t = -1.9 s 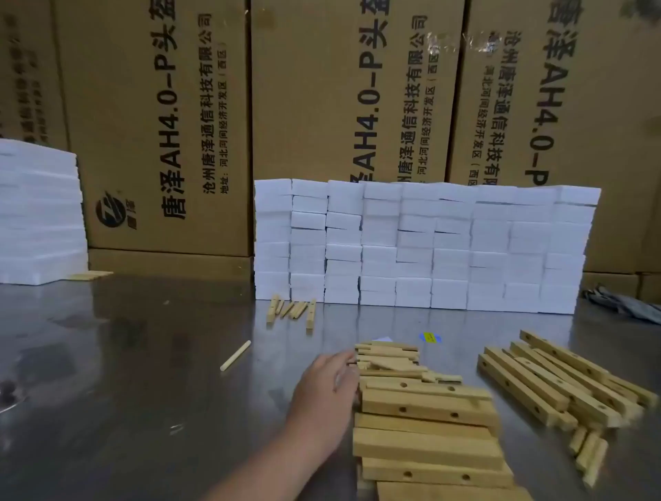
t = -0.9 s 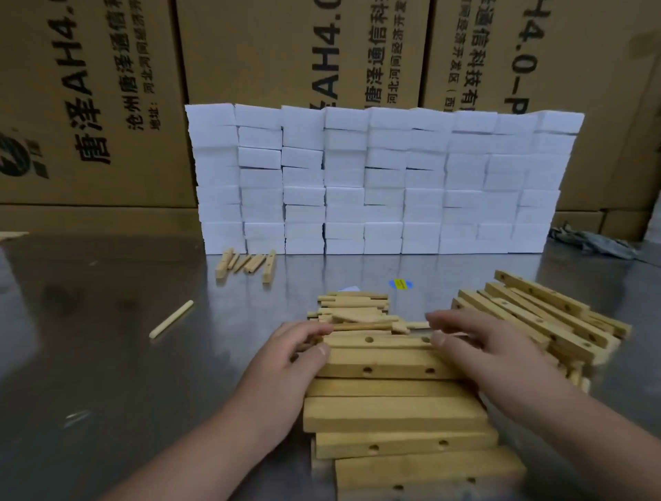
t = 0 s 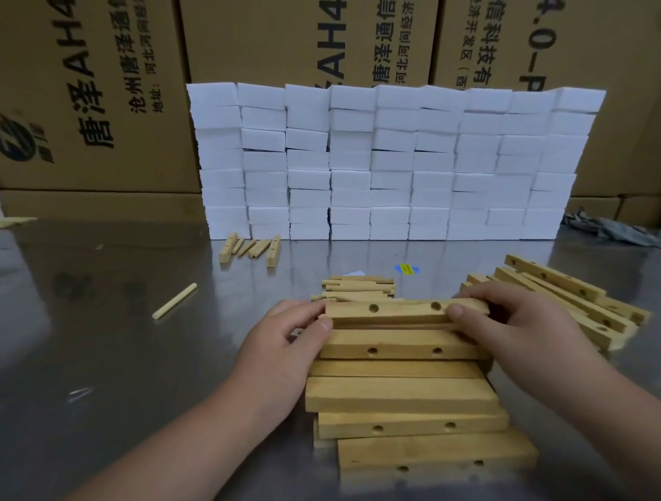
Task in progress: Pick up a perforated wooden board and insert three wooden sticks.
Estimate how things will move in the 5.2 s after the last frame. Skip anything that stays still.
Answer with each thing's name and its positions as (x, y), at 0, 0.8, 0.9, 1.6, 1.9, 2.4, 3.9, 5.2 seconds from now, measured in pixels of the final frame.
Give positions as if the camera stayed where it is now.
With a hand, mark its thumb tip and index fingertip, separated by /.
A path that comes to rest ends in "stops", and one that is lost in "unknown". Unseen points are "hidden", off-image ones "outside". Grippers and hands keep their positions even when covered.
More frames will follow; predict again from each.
perforated wooden board: (405, 311) (417, 256) (446, 272) (454, 287) (459, 285) (492, 267) (437, 334) (449, 347)
wooden stick: hidden hidden hidden hidden hidden hidden (340, 280) (357, 285)
left hand: (328, 315)/(346, 300) (357, 304)/(361, 288) (384, 306)/(384, 292) (387, 325)/(370, 317) (392, 317)/(389, 316) (342, 284)/(343, 284) (322, 297)/(335, 265) (337, 286)/(343, 326)
right hand: (443, 307)/(444, 304) (462, 300)/(452, 254) (440, 294)/(432, 282) (441, 301)/(431, 274) (458, 295)/(440, 282) (485, 271)/(479, 238) (433, 323)/(417, 268) (445, 354)/(414, 267)

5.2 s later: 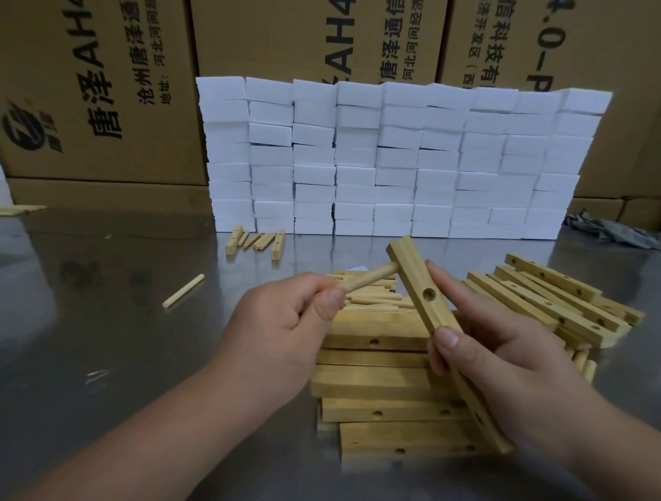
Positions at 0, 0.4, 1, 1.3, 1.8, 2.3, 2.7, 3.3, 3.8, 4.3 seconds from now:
perforated wooden board: (446, 339) (478, 301) (487, 299) (483, 304) (480, 305) (476, 306) (502, 281) (481, 274) (450, 296) (447, 303)
wooden stick: (362, 280) (408, 222) (426, 217) (420, 221) (414, 225) (411, 227) (441, 208) (431, 195) (370, 215) (356, 239)
wooden stick: hidden hidden hidden hidden (338, 301) (320, 313) (314, 319) (308, 281) (384, 300) (386, 310)
wooden stick: hidden hidden hidden hidden hidden (293, 324) (294, 330) (296, 340) hidden hidden
left hand: (343, 281)/(347, 318) (279, 267)/(317, 259) (315, 323)/(342, 299) (317, 319)/(340, 305) (318, 319)/(325, 318) (313, 328)/(295, 277) (320, 334)/(329, 322) (291, 288)/(302, 300) (348, 308)/(367, 277) (358, 311)/(380, 286)
right hand: (442, 346)/(416, 264) (476, 286)/(476, 229) (486, 277)/(487, 232) (485, 283)/(478, 246) (475, 284)/(472, 250) (467, 280)/(469, 253) (496, 284)/(493, 224) (471, 278)/(476, 228) (435, 309)/(447, 236) (447, 316)/(434, 242)

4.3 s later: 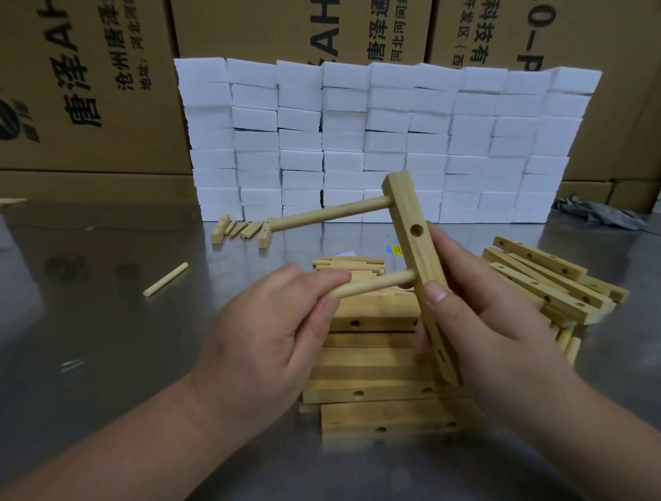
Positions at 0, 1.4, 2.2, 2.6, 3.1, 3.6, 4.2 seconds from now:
perforated wooden board: (424, 277) (493, 240) (458, 255) (454, 254) (463, 251) stops
wooden stick: (330, 213) (449, 142) (397, 161) (380, 167) (400, 149) (375, 160) (369, 161)
wooden stick: (364, 286) (438, 214) (387, 229) (378, 241) (391, 229) (375, 251) (374, 259)
wooden stick: hidden (277, 312) (390, 321) (392, 326) (396, 333) (400, 340) (406, 344)
left hand: (334, 288)/(357, 262) (277, 301)/(276, 302) (360, 317)/(369, 300) (370, 318)/(384, 301) (383, 326)/(390, 307) (380, 328)/(392, 314) (399, 345)/(395, 333)
right hand: (425, 290)/(411, 214) (503, 239)/(484, 200) (471, 259)/(419, 221) (469, 262)/(433, 199) (476, 257)/(423, 246) (462, 264)/(436, 199) (468, 273)/(422, 229)

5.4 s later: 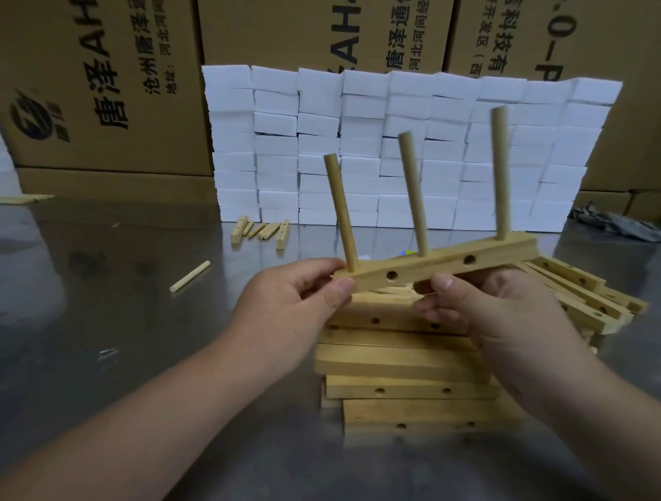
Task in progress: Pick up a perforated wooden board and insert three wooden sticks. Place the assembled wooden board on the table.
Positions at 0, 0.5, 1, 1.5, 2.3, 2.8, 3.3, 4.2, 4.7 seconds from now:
perforated wooden board: (436, 263) (330, 252) (326, 239) (331, 248) (346, 240) (342, 232) (344, 231) (348, 227) (348, 227)
wooden stick: (501, 172) (366, 210) (355, 215) (360, 224) (371, 218) (365, 211) (366, 212) (369, 207) (369, 207)
wooden stick: (414, 194) (326, 216) (328, 216) (331, 224) (343, 218) (341, 212) (341, 212) (345, 207) (345, 207)
wooden stick: (342, 213) (290, 218) (301, 212) (306, 221) (323, 215) (320, 209) (321, 208) (327, 201) (327, 201)
left hand: (346, 278)/(354, 257) (284, 250)/(285, 248) (294, 236)/(292, 240) (297, 245)/(292, 248) (313, 235)/(309, 243) (301, 230)/(304, 237) (306, 230)/(308, 238) (323, 263)/(335, 262) (340, 277)/(348, 280)
right hand: (440, 281)/(418, 270) (494, 268)/(469, 277) (486, 286)/(463, 300) (479, 276)/(455, 296) (461, 288)/(446, 304) (459, 293)/(447, 309) (461, 293)/(449, 310) (479, 268)/(456, 273) (427, 337)/(408, 299)

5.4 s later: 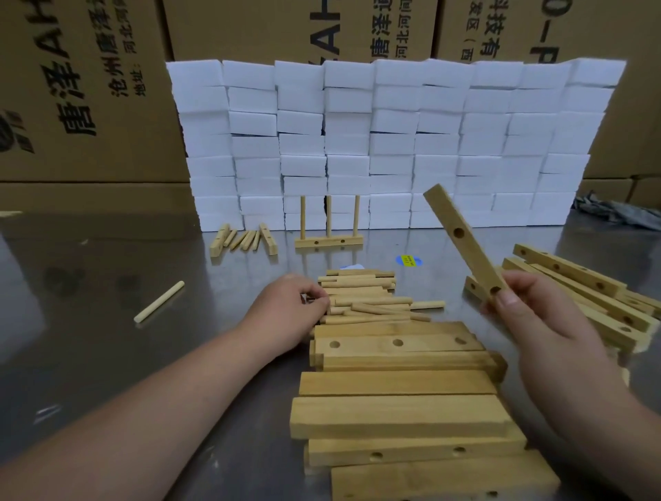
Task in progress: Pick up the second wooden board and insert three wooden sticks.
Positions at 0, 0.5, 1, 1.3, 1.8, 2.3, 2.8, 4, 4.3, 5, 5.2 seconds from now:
perforated wooden board: (475, 258) (483, 260) (462, 272) (469, 266) (435, 223) (411, 245) (421, 254) (430, 261) (429, 264) (434, 265) (435, 268)
wooden stick: hidden hidden hidden (344, 285) (361, 284) (346, 226) (338, 232) (341, 230) (342, 232) (346, 228) (347, 233)
left hand: (329, 293)/(332, 302) (349, 288)/(352, 292) (353, 300)/(357, 291) (349, 301)/(354, 294) (343, 278)/(354, 273) (309, 217)/(324, 242) (321, 221)/(329, 240) (330, 225)/(343, 233) (338, 231)/(348, 223) (343, 223)/(356, 229) (347, 229)/(358, 234)
right hand: (495, 288)/(476, 284) (471, 298)/(469, 283) (483, 284)/(452, 285) (458, 300)/(457, 275) (442, 223)/(431, 256) (405, 239)/(387, 240) (406, 237)/(390, 249) (401, 230)/(377, 213) (400, 232)/(375, 214) (396, 230)/(371, 218) (394, 221)/(372, 216)

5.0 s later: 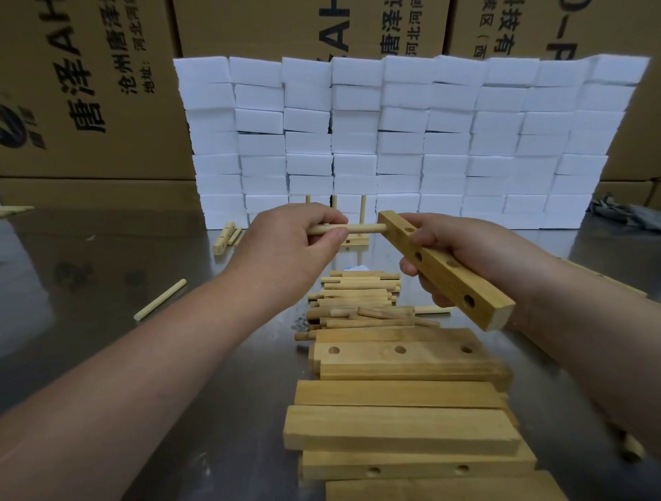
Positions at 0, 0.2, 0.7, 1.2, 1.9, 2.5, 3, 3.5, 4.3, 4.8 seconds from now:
perforated wooden board: (441, 269) (441, 272) (435, 277) (450, 252) (449, 252) (456, 246) (457, 245) (458, 244) (445, 246) (468, 235)
wooden stick: (348, 228) (349, 234) (353, 234) (380, 202) (394, 199) (385, 190) (385, 187) (388, 186) (365, 179) (412, 164)
wooden stick: hidden hidden hidden hidden (364, 277) (393, 234) (391, 238) (395, 240) (398, 239) (412, 219)
left hand: (345, 223)/(358, 230) (350, 230)/(361, 235) (348, 226)/(356, 248) (318, 219)/(327, 227) (338, 271)/(338, 278) (354, 224)/(384, 228) (375, 232)/(389, 239) (380, 234)/(396, 243) (384, 230)/(398, 251) (362, 249)/(363, 268)
right hand: (401, 231)/(375, 219) (399, 222)/(377, 216) (396, 225)/(379, 209) (428, 209)/(410, 194) (439, 214)/(428, 199) (444, 204)/(426, 188) (443, 201)/(423, 192) (445, 201)/(436, 184) (427, 198)/(415, 163) (466, 194)/(456, 172)

